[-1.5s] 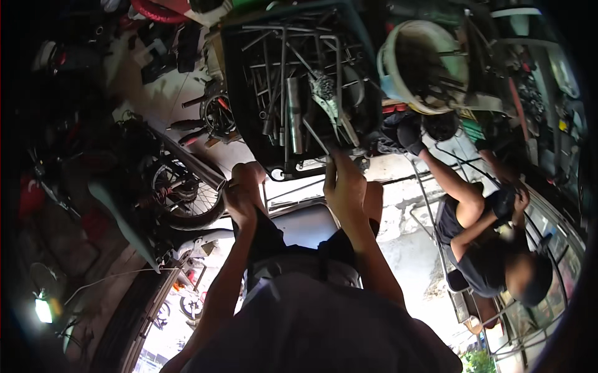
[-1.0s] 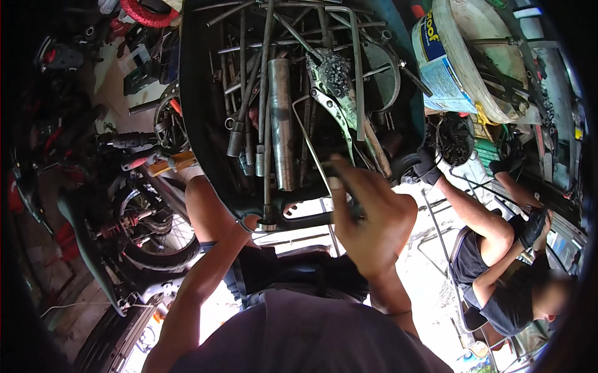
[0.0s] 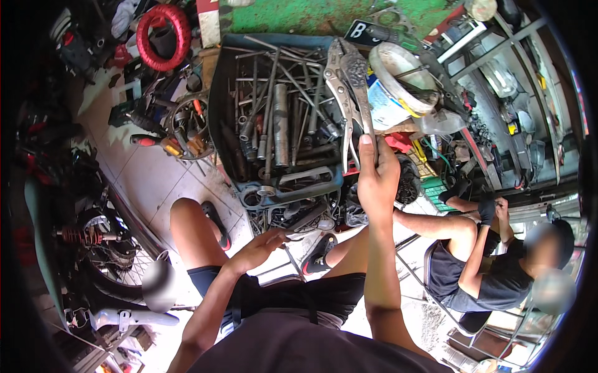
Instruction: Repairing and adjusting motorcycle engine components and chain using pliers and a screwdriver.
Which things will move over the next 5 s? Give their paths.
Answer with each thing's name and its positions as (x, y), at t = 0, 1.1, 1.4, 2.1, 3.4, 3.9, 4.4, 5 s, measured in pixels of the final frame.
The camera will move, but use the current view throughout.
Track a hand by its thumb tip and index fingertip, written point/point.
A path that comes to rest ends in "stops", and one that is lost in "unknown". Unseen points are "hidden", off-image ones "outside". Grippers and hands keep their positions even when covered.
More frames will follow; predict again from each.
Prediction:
locking pliers with welded jaw: (352, 98) (377, 212) (373, 218) (361, 241) (346, 238) (340, 228) (319, 217) (292, 223)
left hand: (284, 237)/(293, 234) (313, 253)/(299, 246) (308, 258)/(298, 245) (375, 246)/(310, 184) (359, 245)/(339, 237) (338, 233)/(330, 224) (332, 224)/(313, 214) (309, 227)/(285, 223)
right hand: (367, 139)/(365, 143) (381, 256)/(377, 252) (375, 267)/(373, 260) (347, 285)/(351, 273) (328, 268)/(349, 272) (318, 269)/(342, 267) (311, 262)/(318, 257) (291, 263)/(308, 255)

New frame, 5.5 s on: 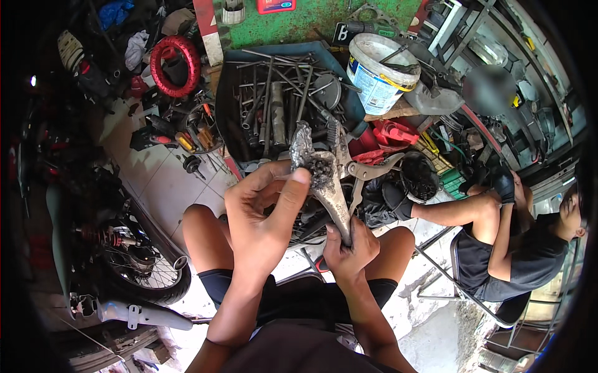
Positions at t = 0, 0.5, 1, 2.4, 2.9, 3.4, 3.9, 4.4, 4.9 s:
locking pliers with welded jaw: (331, 179) (330, 174) (332, 172) (340, 179) (341, 179) (353, 185) (342, 191) (335, 197) (343, 198)
left hand: (309, 173)/(306, 175) (314, 180)/(307, 171) (320, 188)/(312, 160) (286, 194)/(284, 221) (305, 209)/(314, 223) (319, 219)/(323, 219) (279, 216)/(283, 221) (272, 230)/(295, 226) (314, 242)/(319, 238)
right hand: (328, 226)/(349, 214) (327, 223)/(351, 210) (330, 223)/(346, 210) (365, 207)/(351, 237) (355, 209)/(324, 201) (339, 220)/(323, 209) (331, 238)/(325, 234) (323, 240)/(321, 238) (328, 241)/(323, 237)

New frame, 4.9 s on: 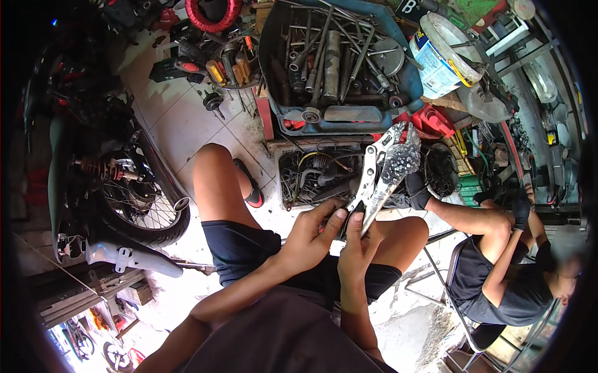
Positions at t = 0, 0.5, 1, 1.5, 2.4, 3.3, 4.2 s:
locking pliers with welded jaw: (385, 173) (383, 176) (378, 176) (351, 200) (337, 210) (313, 208) (302, 217)
left hand: (343, 213)/(347, 209) (309, 188)/(310, 186) (344, 225)/(345, 198) (325, 224)/(327, 223) (318, 222)/(319, 227) (293, 172)/(329, 172) (292, 186)/(318, 186)
right hand: (358, 215)/(351, 208) (357, 220)/(355, 224) (356, 211)/(356, 197) (339, 219)/(335, 222) (330, 221)/(329, 221) (319, 246)/(327, 228) (298, 253)/(299, 247)

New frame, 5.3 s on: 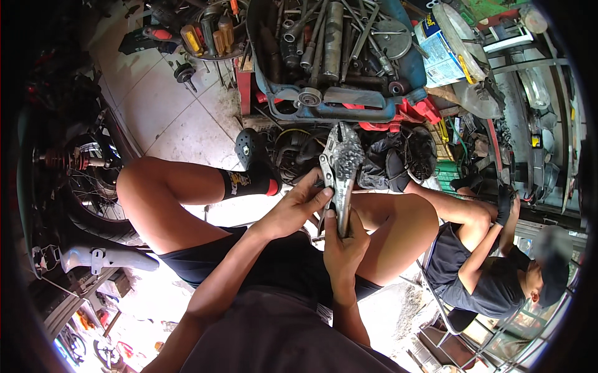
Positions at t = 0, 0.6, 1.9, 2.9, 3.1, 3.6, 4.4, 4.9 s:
locking pliers with welded jaw: (340, 175) (357, 180) (344, 164) (336, 163) (336, 164) (336, 166) (338, 161) (335, 161)
left hand: (330, 192)/(336, 180) (328, 188)/(335, 192) (330, 162)/(341, 172) (328, 158)/(340, 157) (327, 157)/(339, 156) (317, 157)/(329, 156) (339, 174)/(333, 151) (353, 151)/(341, 133)
right hand: (333, 213)/(337, 212) (354, 219)/(358, 212) (325, 200)/(347, 190) (316, 200)/(328, 172) (312, 201)/(327, 169) (313, 198)/(321, 169) (313, 192)/(321, 169) (311, 190)/(320, 173)

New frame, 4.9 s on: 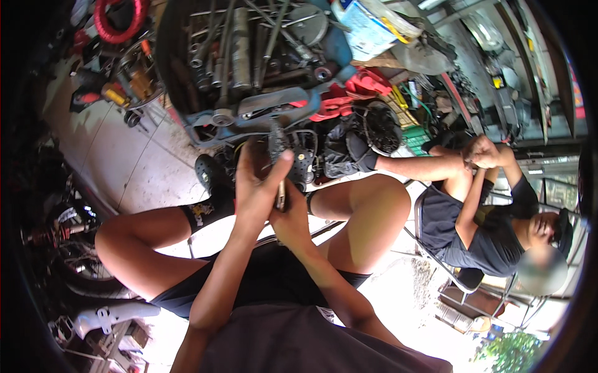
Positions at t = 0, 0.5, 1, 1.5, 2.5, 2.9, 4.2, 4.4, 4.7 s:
locking pliers with welded jaw: (279, 166) (270, 170) (269, 184) stops
left hand: (289, 153)/(277, 136) (256, 190)/(275, 184) (260, 192)/(281, 200) (263, 192)/(283, 200) (264, 195)/(284, 200) (262, 196)/(281, 201) (263, 195)/(283, 202) (263, 196)/(285, 205) (260, 196)/(284, 207)
right hand: (266, 200)/(271, 182) (272, 207)/(284, 173) (443, 184)/(443, 180) (465, 168)/(472, 164) (444, 135)/(435, 126) (404, 72)/(395, 71) (399, 79)/(394, 79) (398, 69)/(396, 70) (388, 54)/(387, 56)

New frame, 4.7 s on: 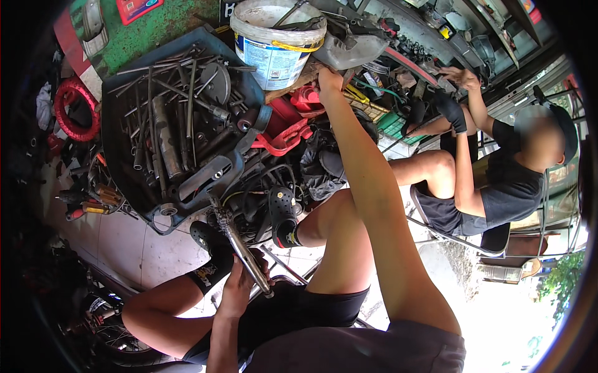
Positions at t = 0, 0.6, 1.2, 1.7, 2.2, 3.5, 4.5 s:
locking pliers with welded jaw: (239, 244) (238, 243) (237, 245) (238, 237) (252, 231) (266, 227) (257, 227)
left hand: (234, 255)/(261, 256) (232, 256)/(260, 255) (234, 257)/(257, 254) (237, 254)/(253, 254) (255, 253)/(274, 258) (248, 244)/(262, 246) (214, 245)/(231, 225)
right hand: (316, 65)/(317, 66) (309, 68)/(314, 68) (261, 164)/(262, 176) (253, 276)/(260, 247) (259, 274)/(261, 245) (267, 263)/(269, 248) (258, 266)/(251, 248)

